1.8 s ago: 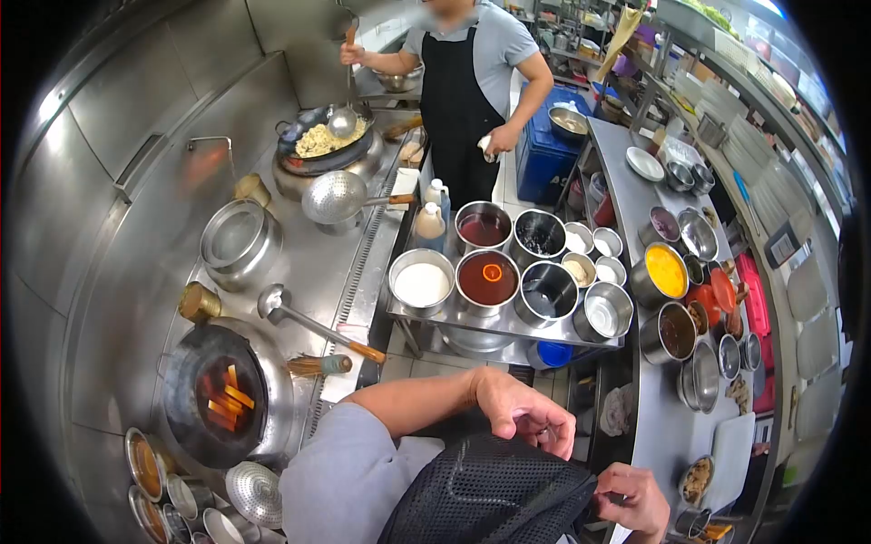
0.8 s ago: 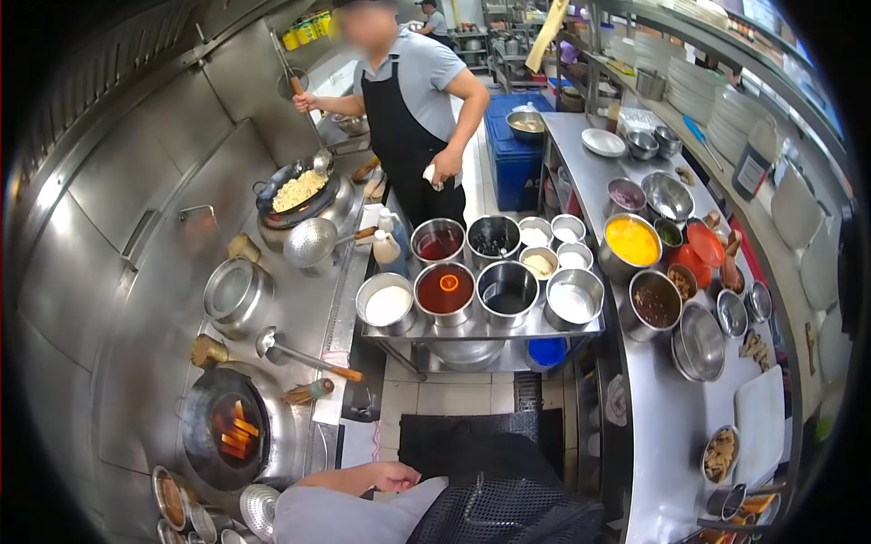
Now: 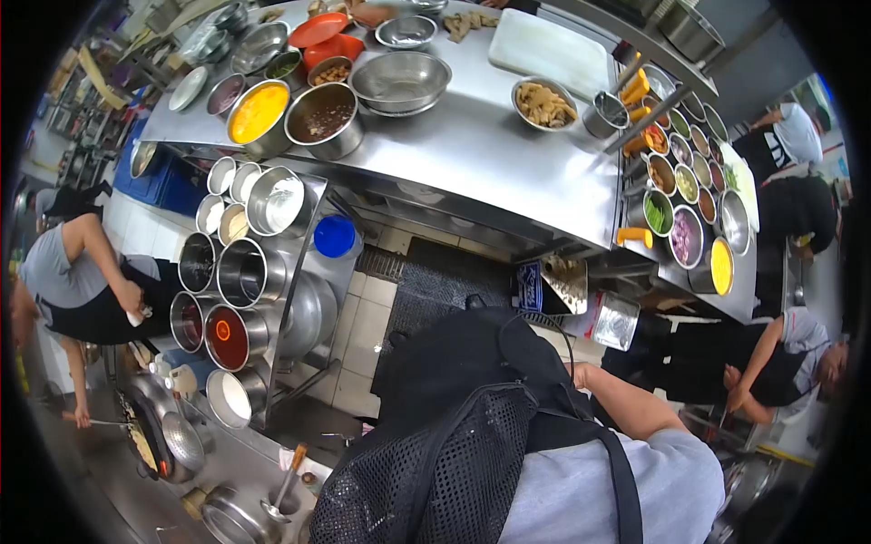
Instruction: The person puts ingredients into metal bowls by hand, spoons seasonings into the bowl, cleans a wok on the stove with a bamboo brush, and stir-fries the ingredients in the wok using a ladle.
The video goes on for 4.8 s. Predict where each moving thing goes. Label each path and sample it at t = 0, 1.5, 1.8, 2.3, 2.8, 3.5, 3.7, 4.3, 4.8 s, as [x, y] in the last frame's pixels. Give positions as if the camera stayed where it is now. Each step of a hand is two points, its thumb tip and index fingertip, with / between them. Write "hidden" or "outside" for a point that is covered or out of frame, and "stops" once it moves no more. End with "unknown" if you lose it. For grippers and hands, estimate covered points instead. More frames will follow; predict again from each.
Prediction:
small shallow metal bowl: [426, 4] [426, 4] [423, 11] hidden hidden [487, 119] stops
yellow food strip: hidden hidden hidden hidden hidden hidden hidden [538, 68] [514, 78]
left hand: [392, 434]/[391, 432] [381, 273]/[353, 214] [389, 234]/[361, 210] [379, 203]/[361, 186] [387, 202]/[375, 187] [382, 241]/[386, 216] [411, 250]/[411, 230] [477, 168]/[475, 157] [474, 184]/[469, 183]
right hand: [546, 393]/[535, 391] [440, 17]/[437, 14] [440, 15]/[440, 12] [434, 10]/[435, 5] outside [525, 131]/[519, 106] [555, 95]/[546, 77] [549, 80]/[552, 79] [574, 95]/[576, 97]

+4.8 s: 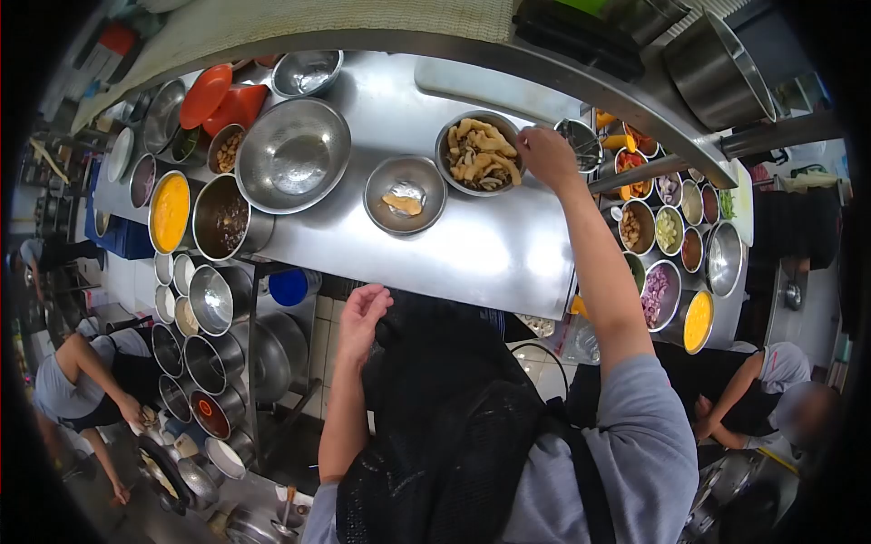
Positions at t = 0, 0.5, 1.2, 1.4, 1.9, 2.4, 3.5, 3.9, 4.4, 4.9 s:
metal bowl of sliced mushrooms and yellow strips: [482, 154] [482, 154] [482, 154] [482, 154] [482, 154] [482, 154] [497, 212] [356, 340] [348, 508] outside
yellow food strip: hidden [517, 130] [409, 188] [409, 188] [409, 188] [409, 188] [409, 188] hidden hidden hidden
yellow food strip: hidden hidden hidden hidden hidden [517, 120] [402, 176] hidden hidden hidden
left hand: [383, 297]/[381, 288] [380, 269]/[377, 259] [390, 240]/[374, 228] [397, 241]/[379, 228] [385, 252]/[368, 240] [389, 229]/[372, 216] [400, 233]/[391, 228] [353, 374]/[345, 363] [370, 521]/[366, 520] outside
right hand: [519, 144]/[522, 145] [529, 139]/[539, 139] [535, 168]/[538, 164] [504, 134]/[492, 117] [495, 127]/[488, 123] [522, 113]/[525, 105] [522, 232]/[525, 219] [385, 338]/[373, 320] [333, 503]/[335, 495] [371, 528]/[370, 527]

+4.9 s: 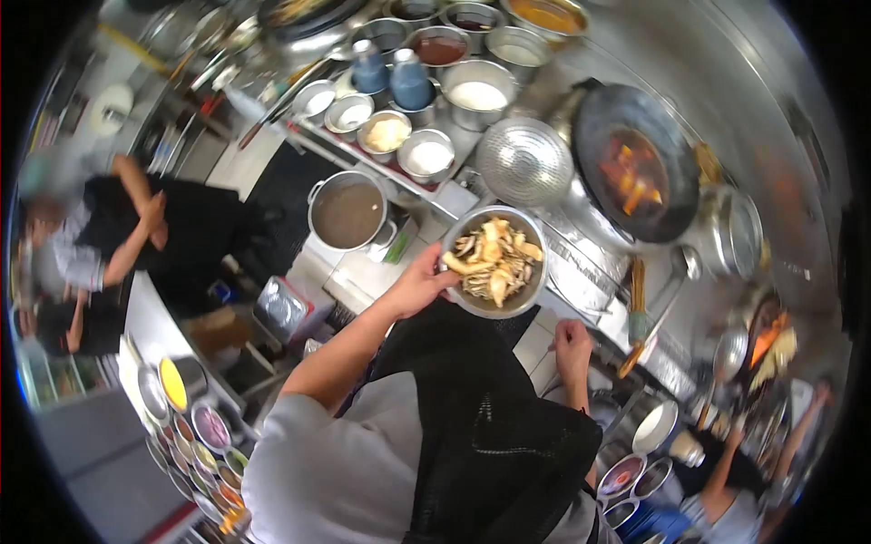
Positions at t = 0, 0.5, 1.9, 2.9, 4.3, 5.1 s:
metal bowl of sliced mushrooms and yellow strips: [494, 262] [332, 241] [326, 138] [317, 170] [321, 155] [347, 178]
long metal seasoning spoon: hidden [344, 124] [387, 84] [374, 99] hidden [366, 108]
left hand: [461, 276]/[462, 254] [323, 275]/[316, 262] [308, 161]/[308, 157] [300, 195]/[297, 196] [304, 179]/[300, 167] [330, 199]/[327, 196]
right hand: [560, 330]/[561, 326] [397, 160]/[389, 135] [426, 74]/[419, 81] [395, 98]/[398, 106] [560, 187]/[554, 187] [391, 123]/[391, 118]

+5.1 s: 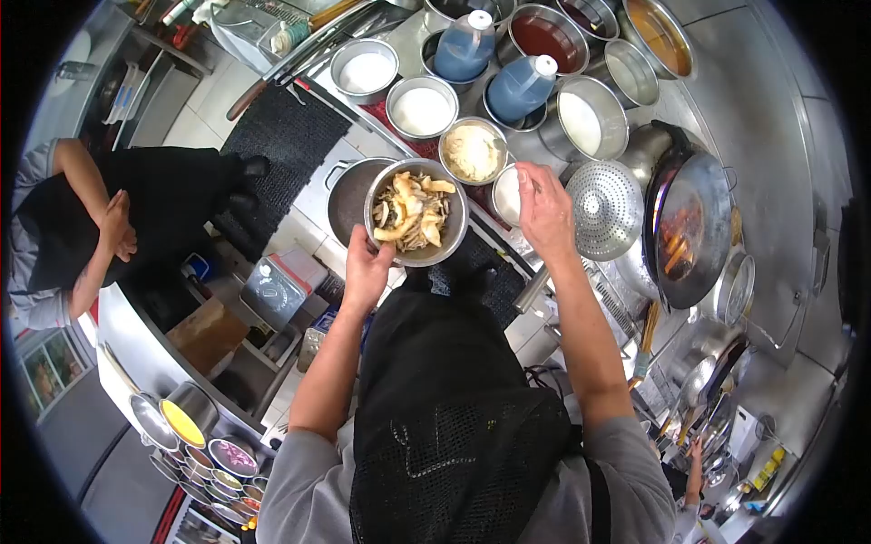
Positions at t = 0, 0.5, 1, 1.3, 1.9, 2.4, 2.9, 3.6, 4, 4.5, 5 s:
long metal seasoning spoon: [504, 160] [489, 166] [513, 160] [509, 157] [497, 150] [485, 172] [488, 172] [489, 147] [467, 168] [494, 164] [501, 158]
right hand: [518, 180]/[517, 170] [496, 189]/[493, 178] [527, 164]/[520, 160] [528, 159]/[520, 156] [507, 171]/[501, 160] [492, 196]/[488, 187] [505, 181]/[499, 177] [506, 159]/[499, 152] [476, 176]/[472, 172] [501, 172]/[498, 167] [513, 150]/[506, 156]

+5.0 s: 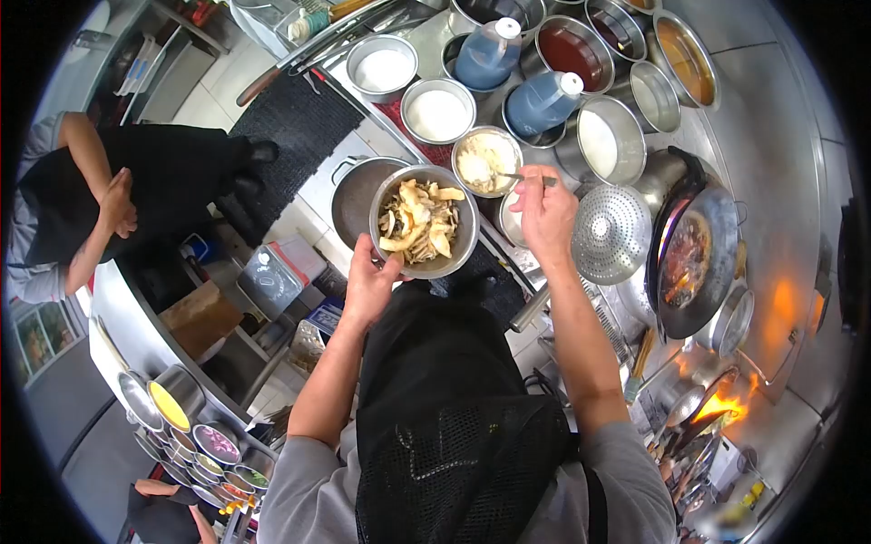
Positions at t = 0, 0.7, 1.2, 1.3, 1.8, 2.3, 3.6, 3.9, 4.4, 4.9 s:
long metal seasoning spoon: [517, 177] [520, 160] [510, 166] [513, 159] [511, 178] [526, 160] [515, 180] [512, 163] [507, 159] [521, 157]
right hand: [531, 170]/[522, 175] [551, 159]/[537, 158] [526, 187]/[520, 178] [530, 175]/[526, 167] [531, 184]/[524, 180] [540, 158]/[534, 156] [529, 179]/[524, 177] [518, 180]/[516, 172] [525, 163]/[516, 158] [535, 176]/[531, 169]

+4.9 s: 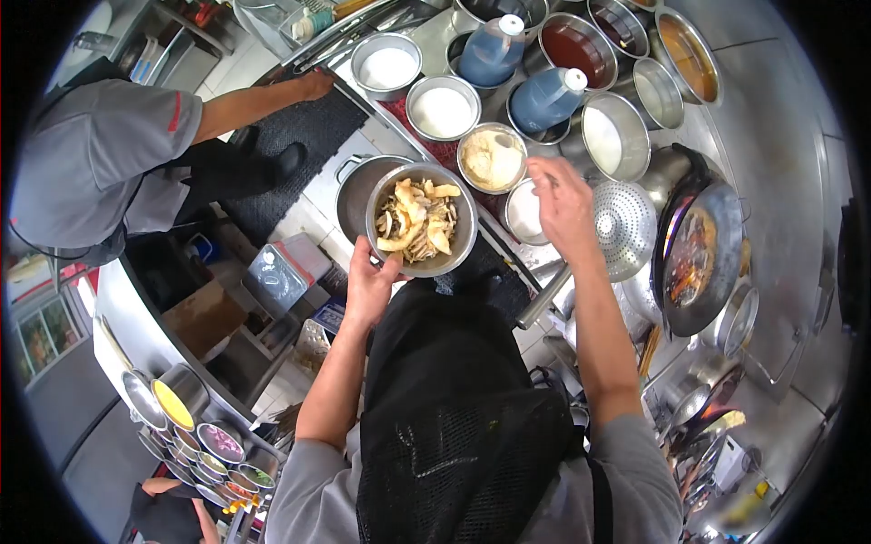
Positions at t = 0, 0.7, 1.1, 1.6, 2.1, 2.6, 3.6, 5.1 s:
metal bowl of sliced mushrooms and yellow strips: [422, 219] [421, 222] [421, 224] [418, 222] [437, 219] [441, 224] [448, 220] [444, 232]
long metal seasoning spoon: [521, 152] [535, 173] [540, 169] [543, 180] [575, 224] [559, 234] [562, 231] [569, 237]
left hand: [398, 253]/[391, 245] [398, 254]/[392, 245] [399, 255]/[392, 245] [397, 255]/[389, 243] [408, 255]/[402, 239] [412, 259]/[407, 235] [419, 256]/[414, 234] [416, 272]/[410, 251]
right hand: [536, 171]/[532, 165] [552, 200]/[547, 190] [562, 168]/[554, 166] [577, 179]/[562, 177] [609, 224]/[595, 219] [590, 242]/[575, 236] [587, 236]/[574, 231] [594, 241]/[582, 236]

